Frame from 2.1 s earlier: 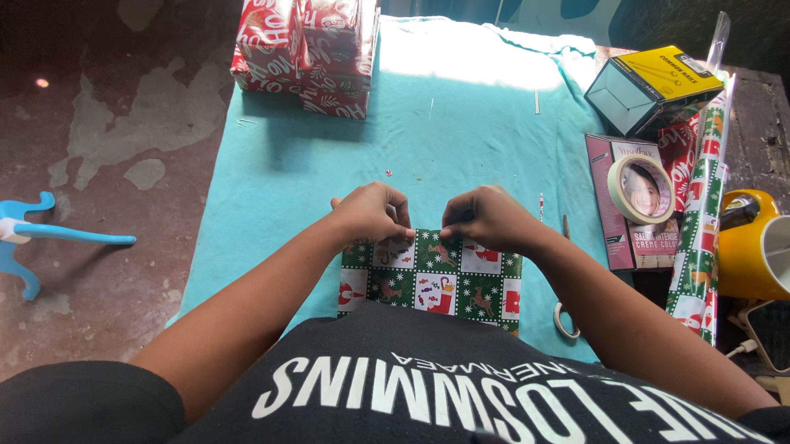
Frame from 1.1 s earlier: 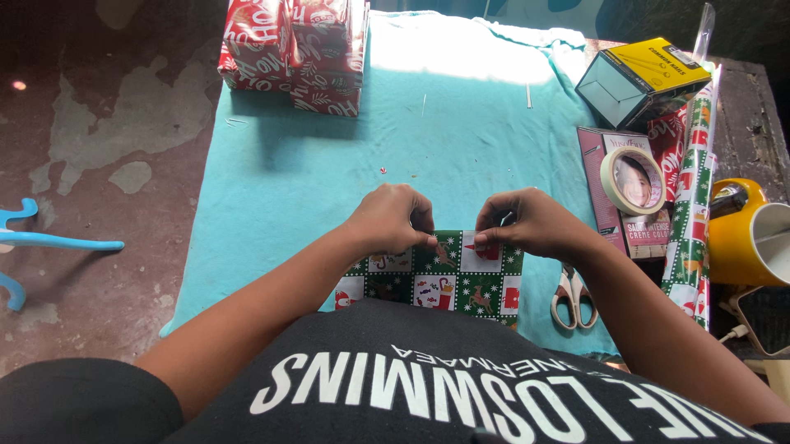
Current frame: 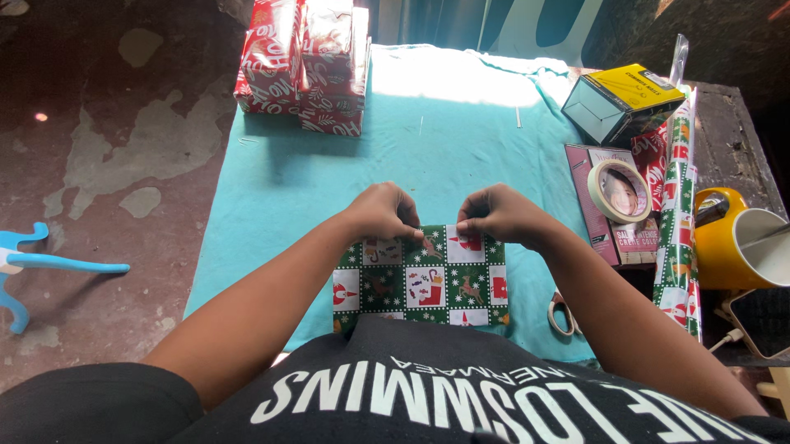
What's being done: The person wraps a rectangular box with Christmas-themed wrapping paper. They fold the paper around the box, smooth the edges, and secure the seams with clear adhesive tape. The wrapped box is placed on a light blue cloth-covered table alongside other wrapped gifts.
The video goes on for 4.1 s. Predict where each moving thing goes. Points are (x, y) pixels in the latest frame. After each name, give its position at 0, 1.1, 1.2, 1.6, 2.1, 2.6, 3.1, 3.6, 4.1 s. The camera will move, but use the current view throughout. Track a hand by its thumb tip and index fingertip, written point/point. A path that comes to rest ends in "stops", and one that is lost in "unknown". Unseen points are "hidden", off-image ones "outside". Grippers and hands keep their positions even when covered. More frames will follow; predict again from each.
left hand: (418, 240)/(412, 229) (436, 295)/(450, 263) (436, 295)/(451, 264) (438, 296)/(453, 255) (432, 292)/(448, 251) (399, 285)/(407, 234) (393, 246)/(401, 227) (394, 232)/(394, 223) (395, 231)/(395, 226)
right hand: (460, 230)/(460, 230) (457, 234)/(455, 233) (456, 233)/(456, 233) (461, 236)/(460, 219) (425, 268)/(439, 224) (413, 279)/(418, 235) (415, 278)/(418, 235) (430, 269)/(422, 228) (434, 234)/(433, 229)

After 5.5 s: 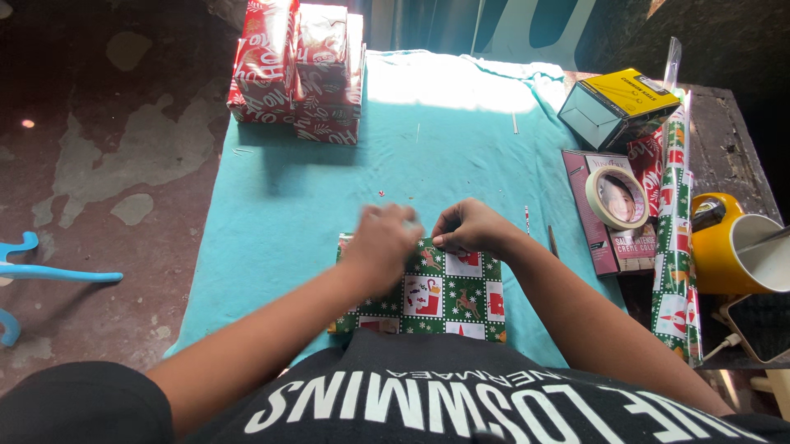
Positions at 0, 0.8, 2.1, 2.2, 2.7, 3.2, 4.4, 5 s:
green Christmas wrapping paper sheet: (422, 290) (415, 289) (421, 295) (420, 306) stops
roll of adhesive tape: (617, 197) (611, 196) (468, 248) (474, 242) (480, 236) (479, 227) (527, 263) (524, 261)
strip of adhesive tape: hidden hidden hidden hidden hidden (421, 216) (423, 244) (421, 241)
left hand: (401, 251)/(414, 242) (424, 289)/(432, 254) (433, 238)/(426, 222) (433, 232)/(430, 216) (442, 218)/(441, 217) (393, 209)/(391, 208) (349, 236)/(349, 236) (348, 236)/(348, 236)
right hand: (436, 244)/(436, 242) (568, 209)/(594, 186) (499, 247)/(486, 235) (503, 246)/(492, 232) (488, 262)/(482, 236) (480, 252)/(479, 239) (496, 254)/(511, 251) (493, 253)/(509, 246)

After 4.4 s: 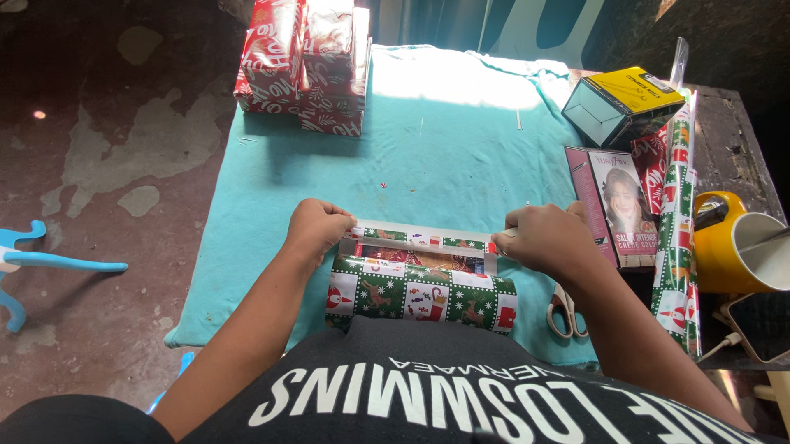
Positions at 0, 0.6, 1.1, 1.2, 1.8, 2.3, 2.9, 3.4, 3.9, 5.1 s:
roll of adhesive tape: (528, 250) (526, 250) (528, 244) (535, 250) (541, 252) (542, 252) (545, 251) (547, 246) (547, 192) (443, 155)
strip of adhesive tape: (426, 231) (424, 228) (419, 224) (422, 227) (424, 229) (423, 227) (424, 228) (428, 230) (422, 192) (334, 119)
left hand: (353, 222)/(353, 222) (352, 222)/(352, 222) (343, 217)/(341, 219) (342, 220)/(342, 222) (340, 218)/(340, 221) (341, 221)/(341, 222) (344, 221)/(342, 222) (342, 222)/(342, 225) (322, 199)/(322, 197) (373, 144)/(249, 102)
right hand: (498, 241)/(513, 240) (495, 242)/(512, 236) (527, 223)/(530, 244) (527, 230)/(534, 245) (512, 236)/(527, 239) (508, 238)/(528, 238) (511, 239)/(527, 241) (519, 238)/(519, 234) (518, 194)/(528, 195) (430, 172)/(435, 166)

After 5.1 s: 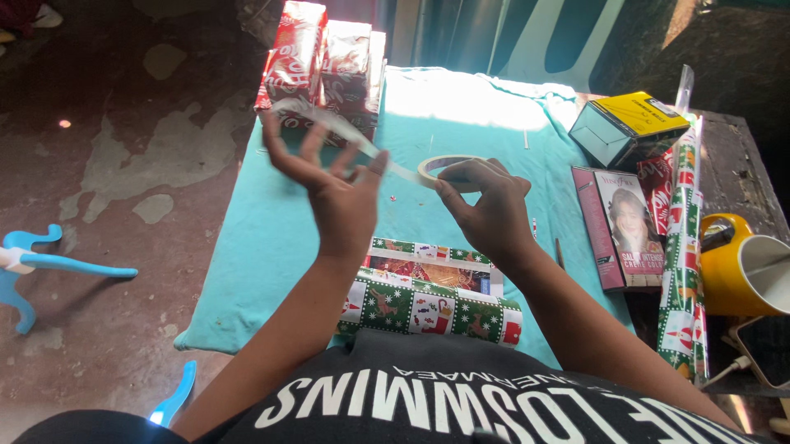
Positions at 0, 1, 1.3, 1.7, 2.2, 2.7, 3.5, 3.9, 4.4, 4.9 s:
roll of adhesive tape: (453, 173) (446, 128) (444, 92) (485, 61) (509, 79) (513, 92) (509, 112) (568, 73) (663, 204) (661, 211)
strip of adhesive tape: (352, 136) (333, 194) hidden hidden hidden hidden (457, 169) (401, 172) (393, 166) (437, 187)
left hand: (387, 160)/(275, 119) (259, 228)/(247, 235) (308, 174)/(280, 155) (431, 115)/(424, 107) (455, 125)/(452, 123) (463, 127)/(464, 118) (461, 137)/(458, 127) (408, 139)/(409, 134) (376, 128)/(370, 99) (426, 168)/(435, 130)
right hand: (440, 188)/(445, 182) (421, 161)/(429, 154) (415, 137)/(422, 125) (446, 118)/(455, 104) (468, 128)/(478, 116) (474, 128)/(485, 122) (474, 136)/(484, 130) (561, 88)/(567, 90) (648, 203)/(656, 206) (579, 147)/(586, 123)

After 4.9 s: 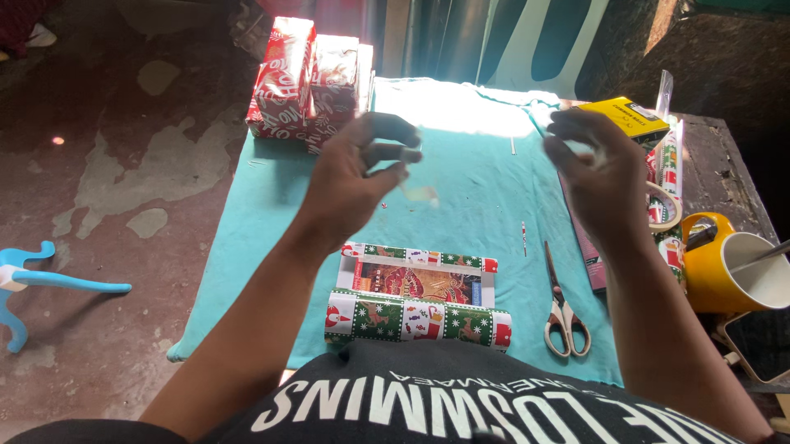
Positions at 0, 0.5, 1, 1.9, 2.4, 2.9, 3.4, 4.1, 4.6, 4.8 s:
green Christmas wrapping paper sheet: (418, 313) (418, 313) (418, 313) (418, 313) (407, 314) (413, 292) (414, 280) (422, 273) stops
strip of adhesive tape: (417, 189) (439, 195) (475, 213) (454, 223) (418, 271) (423, 249) (426, 229) (433, 241) (430, 232) (430, 234)
left hand: (406, 171)/(412, 135) (443, 174)/(449, 146) (474, 196)/(457, 151) (375, 245)/(379, 244) (352, 286)/(353, 287) (357, 264)/(356, 260) (366, 242)/(366, 226) (371, 245)/(371, 229) (364, 239)/(367, 225) (362, 235)/(367, 223)
right hand: (549, 147)/(554, 126) (454, 159)/(457, 153) (466, 161)/(470, 158) (535, 205)/(531, 206) (491, 272)/(486, 273) (497, 253)/(490, 250) (491, 231)/(492, 230) (507, 247)/(506, 247) (494, 241)/(494, 240) (491, 240)/(491, 240)

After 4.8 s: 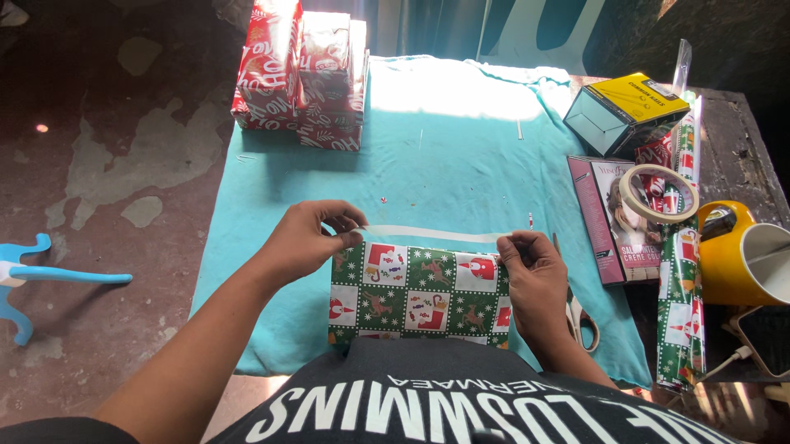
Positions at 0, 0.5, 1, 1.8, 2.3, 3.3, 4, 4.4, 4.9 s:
green Christmas wrapping paper sheet: (421, 294) (419, 295) (416, 296) (418, 286) (416, 284) (415, 286) (407, 283) stops
strip of adhesive tape: (434, 234) (431, 238) (426, 248) (425, 252) (422, 253) (426, 251) (418, 243) stops
left hand: (359, 239)/(365, 224) (351, 245)/(358, 240) (354, 272)/(352, 267) (355, 278)/(355, 275) (350, 278)/(352, 272) (364, 256)/(354, 256) (348, 244)/(343, 244) (344, 245)/(345, 242) (346, 238)/(347, 229)
right hand: (502, 240)/(502, 238) (500, 240)/(500, 236) (498, 241)/(500, 238) (500, 242)/(502, 237) (497, 246)/(500, 240) (492, 243)/(491, 246) (480, 241)/(482, 246) (485, 241)/(487, 247) (491, 241)/(490, 245)

